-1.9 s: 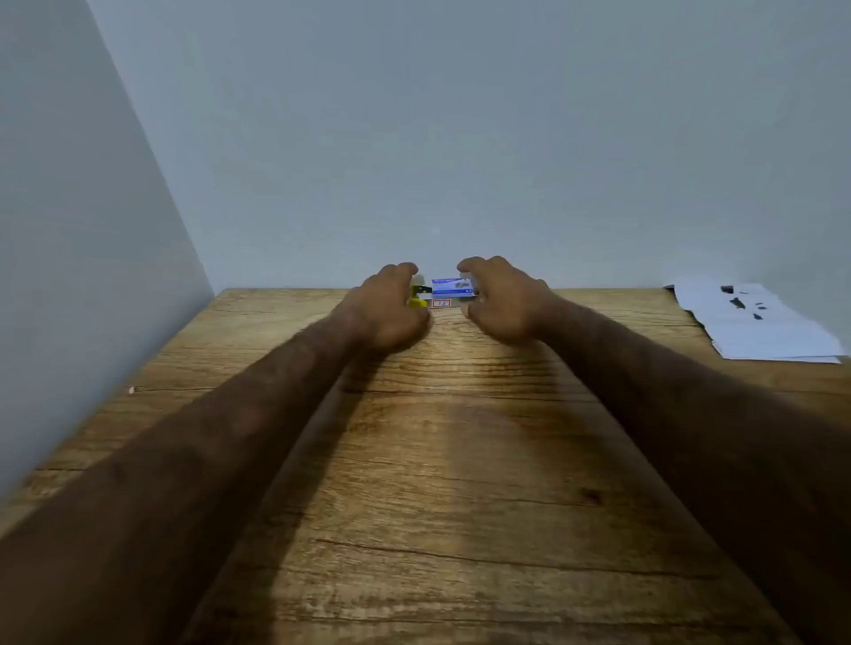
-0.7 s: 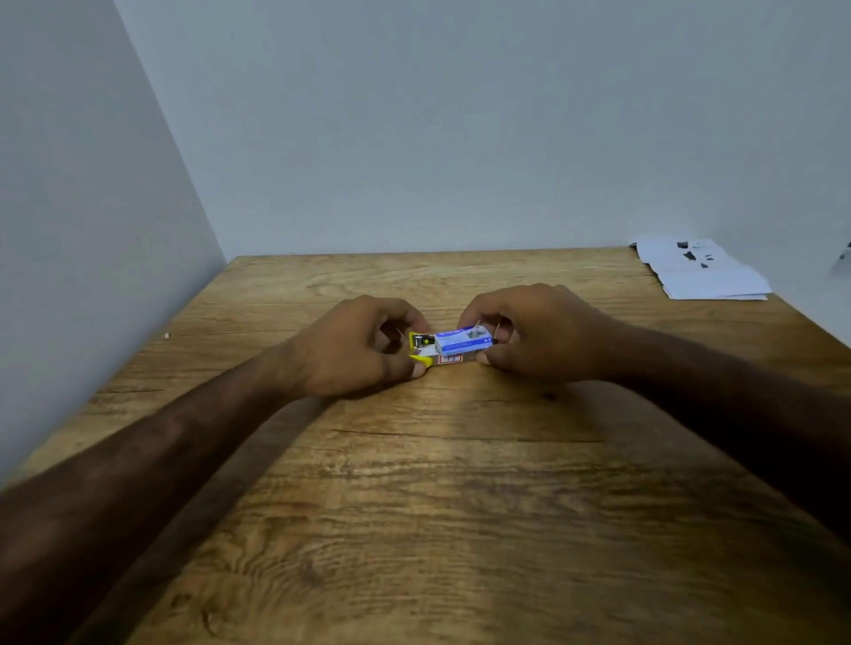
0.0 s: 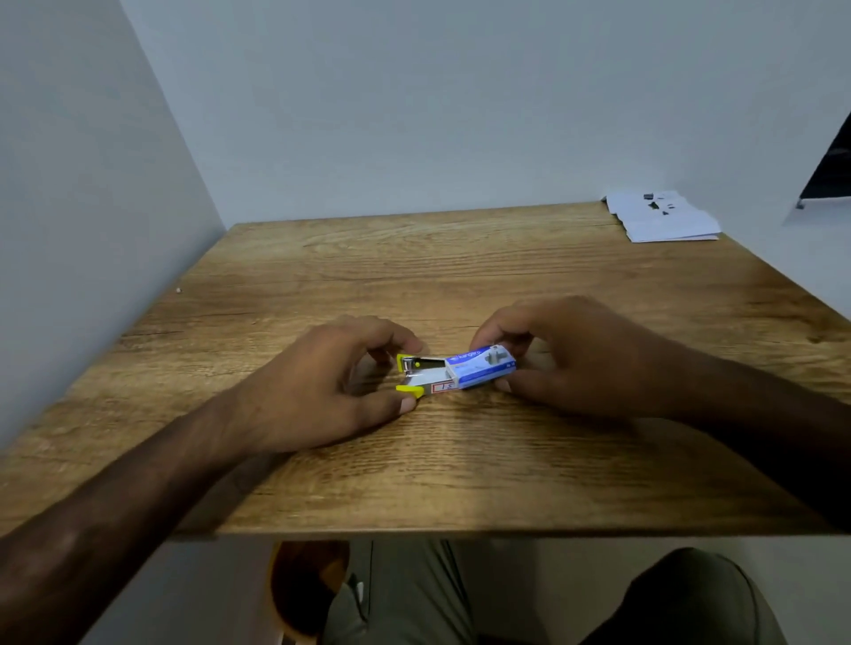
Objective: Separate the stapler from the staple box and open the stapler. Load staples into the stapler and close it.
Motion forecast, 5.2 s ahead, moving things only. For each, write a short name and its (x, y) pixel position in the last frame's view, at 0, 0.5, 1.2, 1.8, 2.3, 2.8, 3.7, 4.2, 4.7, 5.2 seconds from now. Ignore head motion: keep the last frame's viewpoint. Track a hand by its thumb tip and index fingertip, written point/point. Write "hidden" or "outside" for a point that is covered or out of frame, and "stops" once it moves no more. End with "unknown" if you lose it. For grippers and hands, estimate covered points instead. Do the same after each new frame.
metal stapler with yellow tips: (441, 378) (453, 371) (464, 367) (450, 305) (453, 275) (448, 278) (451, 265) (459, 277) (457, 293) (478, 281)
blue and white staple box: (480, 366) (563, 353) (568, 370) stops
left hand: (412, 398)/(428, 349) (419, 392)/(433, 346) (431, 378)/(453, 342) (420, 299)/(441, 241) (464, 275)/(464, 260) (447, 264)/(450, 263) (419, 238)/(424, 232) (415, 290)/(416, 276) (420, 304)/(425, 293) (480, 293)/(484, 262)
right hand: (501, 382)/(472, 356) (581, 378)/(558, 344) (540, 359)/(517, 334) (446, 310)/(447, 311) (451, 283)/(451, 268) (450, 286)/(448, 266) (471, 253)/(473, 245) (491, 272)/(491, 240) (490, 295)/(474, 255) (486, 296)/(478, 265)

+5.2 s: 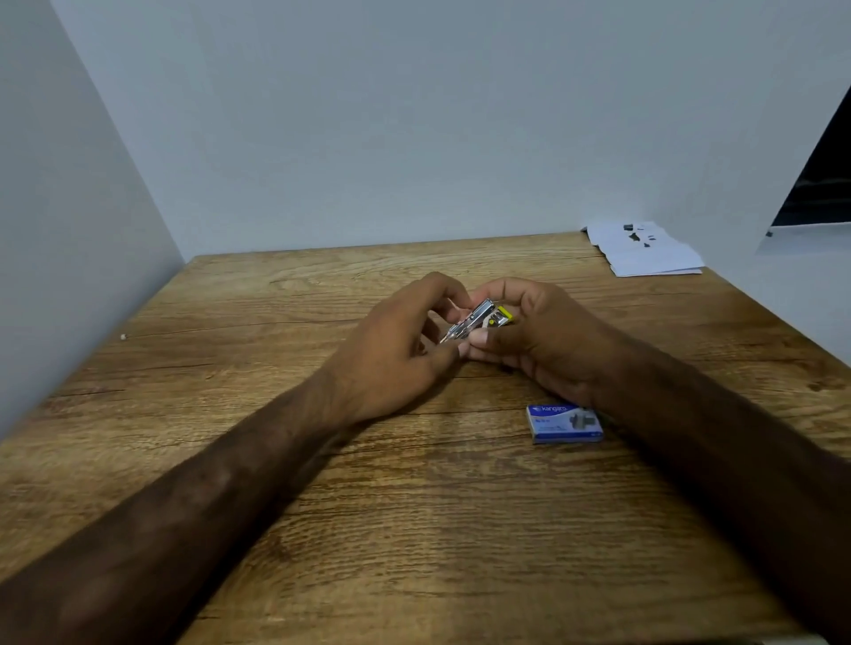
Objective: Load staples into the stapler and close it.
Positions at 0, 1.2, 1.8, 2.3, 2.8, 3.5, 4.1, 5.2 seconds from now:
metal stapler with yellow tips: (463, 328) (469, 342) (437, 360) (441, 357) (424, 365) (428, 352) (434, 338) (446, 289)
left hand: (465, 343)/(469, 310) (470, 347)/(460, 336) (435, 340)/(433, 329) (433, 337)/(450, 342) (457, 311)/(453, 326) (416, 343)/(426, 341) (439, 342)/(450, 330) (445, 282)/(443, 281)
right hand: (471, 343)/(462, 309) (480, 326)/(454, 316) (487, 320)/(468, 306) (490, 317)/(468, 297) (494, 322)/(473, 291) (492, 326)/(468, 310) (485, 334)/(472, 310) (481, 316)/(451, 303)

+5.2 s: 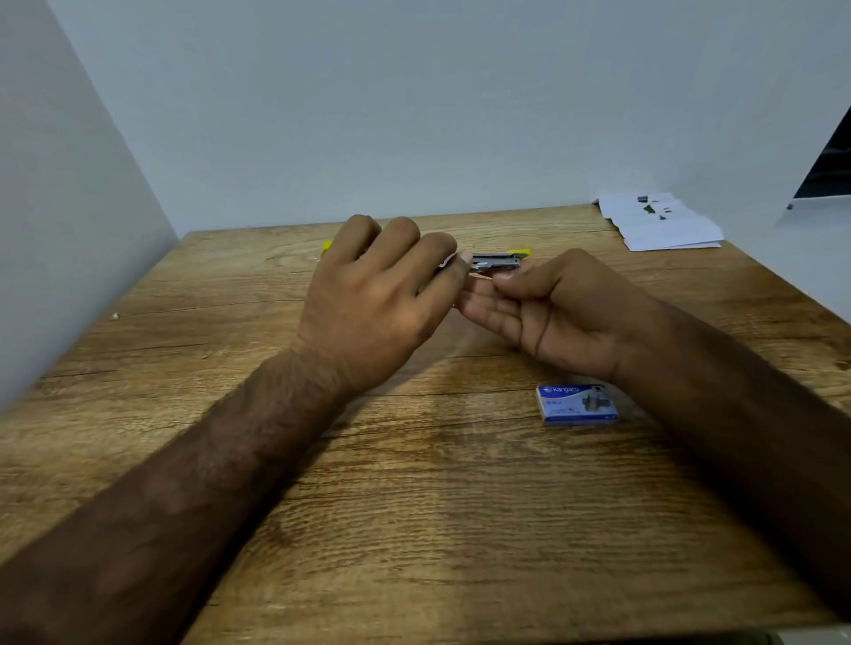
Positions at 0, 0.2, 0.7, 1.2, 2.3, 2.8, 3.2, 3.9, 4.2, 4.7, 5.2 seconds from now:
metal stapler with yellow tips: (452, 262) (454, 249) (458, 254) (481, 250) (497, 240) (492, 236) (477, 238) (485, 240) (505, 243) (491, 252) (447, 288)
short strip of staples: hidden hidden hidden hidden hidden hidden hidden (483, 263) (488, 267) (478, 268) (498, 356)
left hand: (451, 254)/(449, 254) (439, 239)/(437, 240) (441, 221)/(445, 227) (446, 232)/(451, 237) (453, 255)/(457, 255) (453, 233)/(452, 245) (462, 251)/(477, 227) (459, 259)/(479, 239) (460, 260)/(475, 251) (451, 267)/(469, 254) (442, 301)/(444, 283)
right hand: (489, 292)/(457, 278) (490, 280)/(453, 265) (472, 319)/(450, 297) (490, 284)/(470, 255) (476, 278)/(439, 264) (476, 267)/(441, 256) (480, 250)/(468, 260) (488, 246)/(460, 254) (486, 264)/(472, 266) (478, 283)/(466, 279) (516, 335)/(494, 344)

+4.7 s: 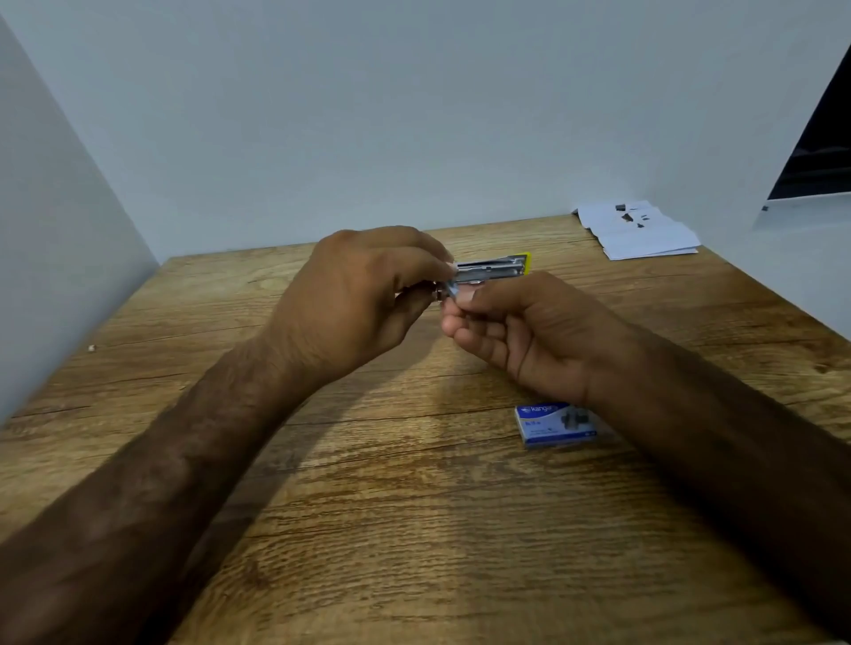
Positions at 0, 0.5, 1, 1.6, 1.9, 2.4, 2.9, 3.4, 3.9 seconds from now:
metal stapler with yellow tips: (463, 273) (423, 309) (424, 350) (406, 359) stops
blue and white staple box: (555, 424) (555, 424) (555, 424) (555, 431) (534, 371) (514, 365) (499, 367) (507, 378) (489, 413)
short strip of staples: (452, 289) (479, 374) (473, 383) stops
left hand: (426, 287)/(444, 273) (421, 321)/(422, 303) (419, 355)/(420, 344) (387, 272)/(381, 241) (512, 374)/(509, 342) (485, 394)/(488, 354) (472, 396)/(476, 356) (466, 405)/(465, 373) (446, 433)/(449, 400)
right hand: (455, 301)/(442, 298) (496, 351)/(475, 362) (525, 340)/(508, 352) (568, 459)/(528, 417) (544, 399)/(516, 361) (533, 385)/(510, 350) (530, 369)/(492, 356) (548, 374)/(510, 365) (527, 379)/(504, 378)

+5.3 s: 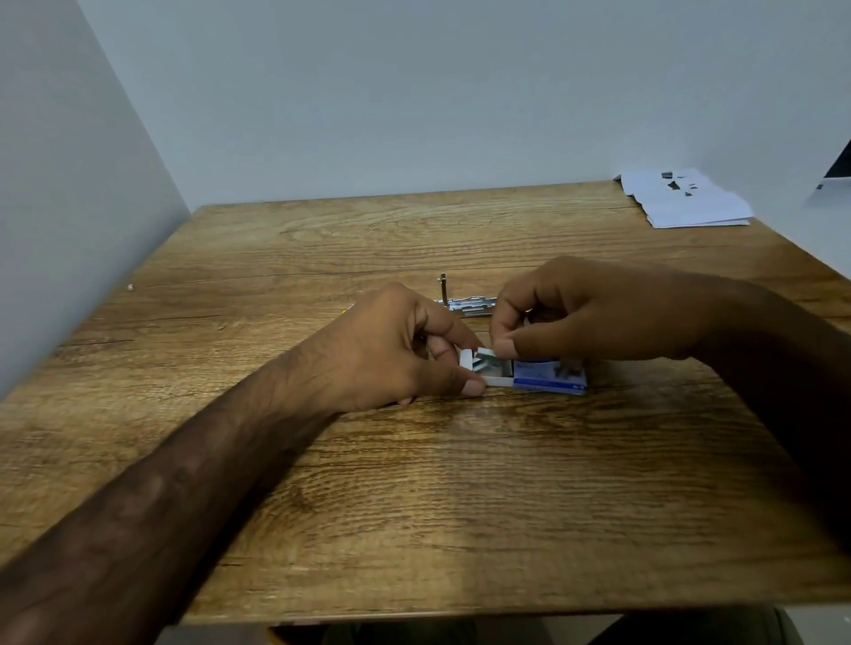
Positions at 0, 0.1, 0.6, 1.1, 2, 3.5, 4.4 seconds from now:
short strip of staples: (488, 352) (493, 345) (504, 324) (495, 350) (485, 371) (472, 283) (469, 290)
left hand: (478, 386)/(482, 355) (478, 386)/(482, 352) (477, 388)/(481, 359) (480, 388)/(484, 360) (480, 387)/(481, 363) (456, 310)/(452, 272) (460, 304)/(455, 302)
right hand: (495, 344)/(501, 358) (502, 334)/(506, 350) (519, 320)/(512, 310) (505, 351)/(494, 347) (499, 372)/(487, 366) (480, 274)/(476, 278) (475, 281)/(462, 284)

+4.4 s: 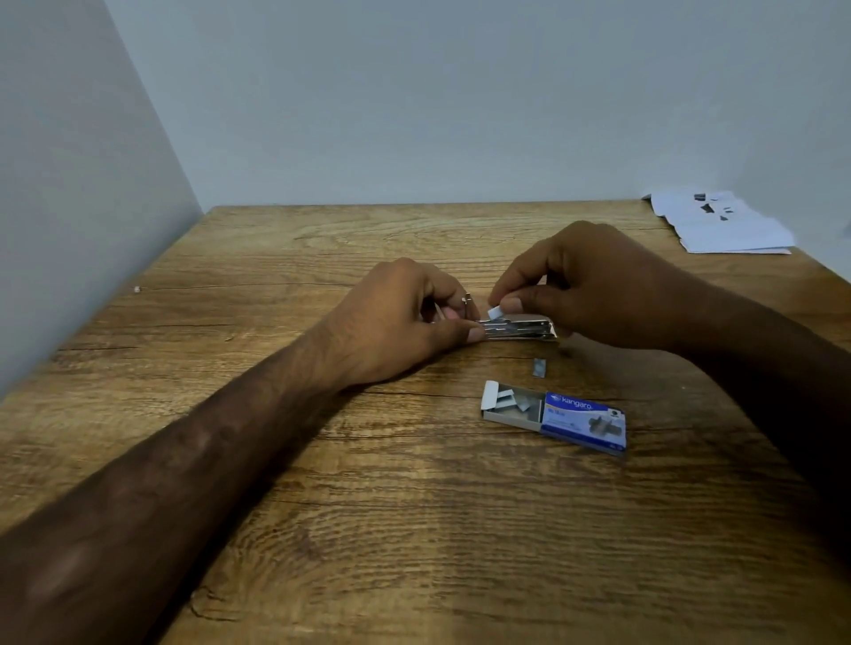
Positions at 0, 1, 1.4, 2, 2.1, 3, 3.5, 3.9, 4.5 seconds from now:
right hand: (502, 303)/(488, 306) (508, 310)/(490, 318) (499, 297)/(489, 302) (499, 312)/(485, 309) (500, 314)/(484, 310) (505, 317)/(494, 314) (503, 318)/(486, 318) (508, 318)/(483, 319) (512, 337)/(500, 324)

